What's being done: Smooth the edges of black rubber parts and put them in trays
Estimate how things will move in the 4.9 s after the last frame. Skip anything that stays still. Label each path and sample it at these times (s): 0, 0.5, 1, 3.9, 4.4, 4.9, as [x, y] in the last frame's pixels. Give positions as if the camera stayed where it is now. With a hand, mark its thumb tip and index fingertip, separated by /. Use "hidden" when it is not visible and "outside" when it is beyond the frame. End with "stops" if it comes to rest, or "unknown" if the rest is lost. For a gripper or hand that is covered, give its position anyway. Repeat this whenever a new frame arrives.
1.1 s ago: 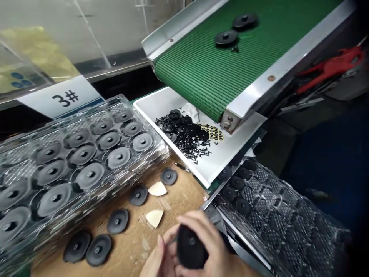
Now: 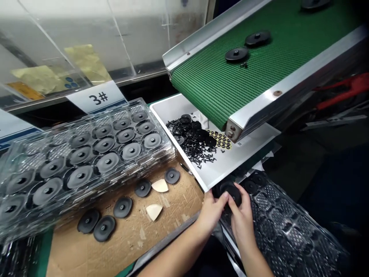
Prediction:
black rubber disc: [229, 194] [187, 246] outside hidden hidden hidden
black rubber disc: [236, 55] [236, 55] [236, 55] [236, 55] [226, 55] [135, 260]
left hand: [227, 193]/[220, 186] [184, 257]/[179, 226] outside unknown
right hand: [230, 194]/[235, 184] [194, 250]/[193, 224] outside [170, 121]/[158, 108] [213, 59]/[231, 34] outside/[122, 243]

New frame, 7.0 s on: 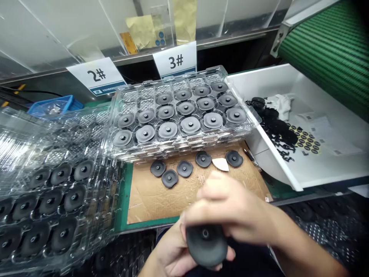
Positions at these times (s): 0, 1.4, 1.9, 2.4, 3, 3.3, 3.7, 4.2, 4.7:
black rubber disc: [206, 241] hidden [178, 194] [179, 200] [189, 212] [181, 212] [196, 217] [198, 233] [193, 210]
cream triangular sponge: hidden [197, 189] [192, 203] [188, 217] [190, 197] [207, 185] [226, 186] [216, 198] [204, 212]
right hand: [207, 213]/[191, 216] [204, 206]/[186, 208] [203, 194]/[196, 192] [185, 213]/[171, 212] [205, 208]/[186, 207] [209, 186]/[199, 180] [225, 191]/[215, 180] [202, 226]/[180, 233] [217, 229]/[201, 216]

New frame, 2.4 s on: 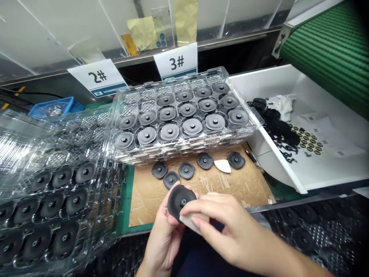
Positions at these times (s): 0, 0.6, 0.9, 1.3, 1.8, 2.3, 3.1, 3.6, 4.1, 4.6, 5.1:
black rubber disc: [182, 203] [191, 218] [186, 217] [197, 221] [198, 235] [195, 214] [184, 207] [191, 218] [188, 222] [182, 211] [180, 196]
cream triangular sponge: [192, 221] [193, 201] [209, 186] [229, 189] [219, 201] [207, 215] [192, 227] [198, 203] [211, 203] [212, 199] [206, 203]
left hand: [183, 205]/[181, 182] [189, 216]/[193, 186] [172, 226]/[187, 195] [189, 229]/[199, 197] [195, 229]/[202, 196] [191, 235]/[191, 189] [188, 213]/[184, 188] [181, 226]/[186, 187] [172, 232]/[187, 197] [173, 221]/[175, 186] [171, 200]/[170, 180]
right hand: [188, 216]/[174, 215] [208, 211]/[189, 211] [211, 187]/[201, 181] [228, 193]/[218, 182] [206, 230]/[184, 238] [220, 232]/[205, 219] [193, 224]/[176, 221] [219, 211]/[196, 211] [215, 199]/[207, 195] [219, 207]/[206, 196] [211, 198]/[204, 194]

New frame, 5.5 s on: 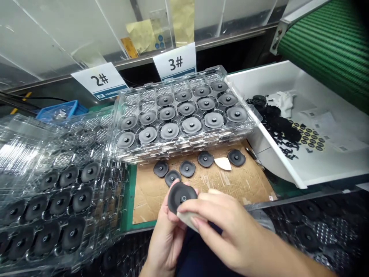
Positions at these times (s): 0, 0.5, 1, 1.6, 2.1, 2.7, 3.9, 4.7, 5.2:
black rubber disc: [182, 199] [195, 216] outside hidden outside [136, 207] hidden [175, 221] [172, 218]
cream triangular sponge: [189, 219] [213, 214] hidden hidden outside [163, 192] hidden [179, 207] [202, 204]
left hand: [182, 202]/[178, 180] [190, 222]/[187, 188] outside unknown
right hand: [189, 215]/[172, 212] [226, 218]/[207, 211] outside outside outside [164, 194]/[157, 182] [180, 214]/[167, 218] [196, 217]/[177, 228] [208, 207]/[192, 205]

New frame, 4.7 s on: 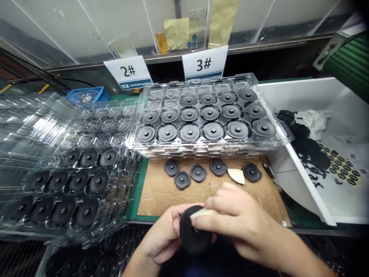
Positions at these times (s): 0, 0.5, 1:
black rubber disc: [195, 230] [193, 226] [191, 223]
cream triangular sponge: [199, 216] [228, 220] hidden
left hand: [194, 223]/[211, 213] [194, 228]/[203, 201] [185, 219]/[194, 187]
right hand: [219, 231]/[197, 238] [232, 224]/[218, 219] [200, 207]/[181, 205]

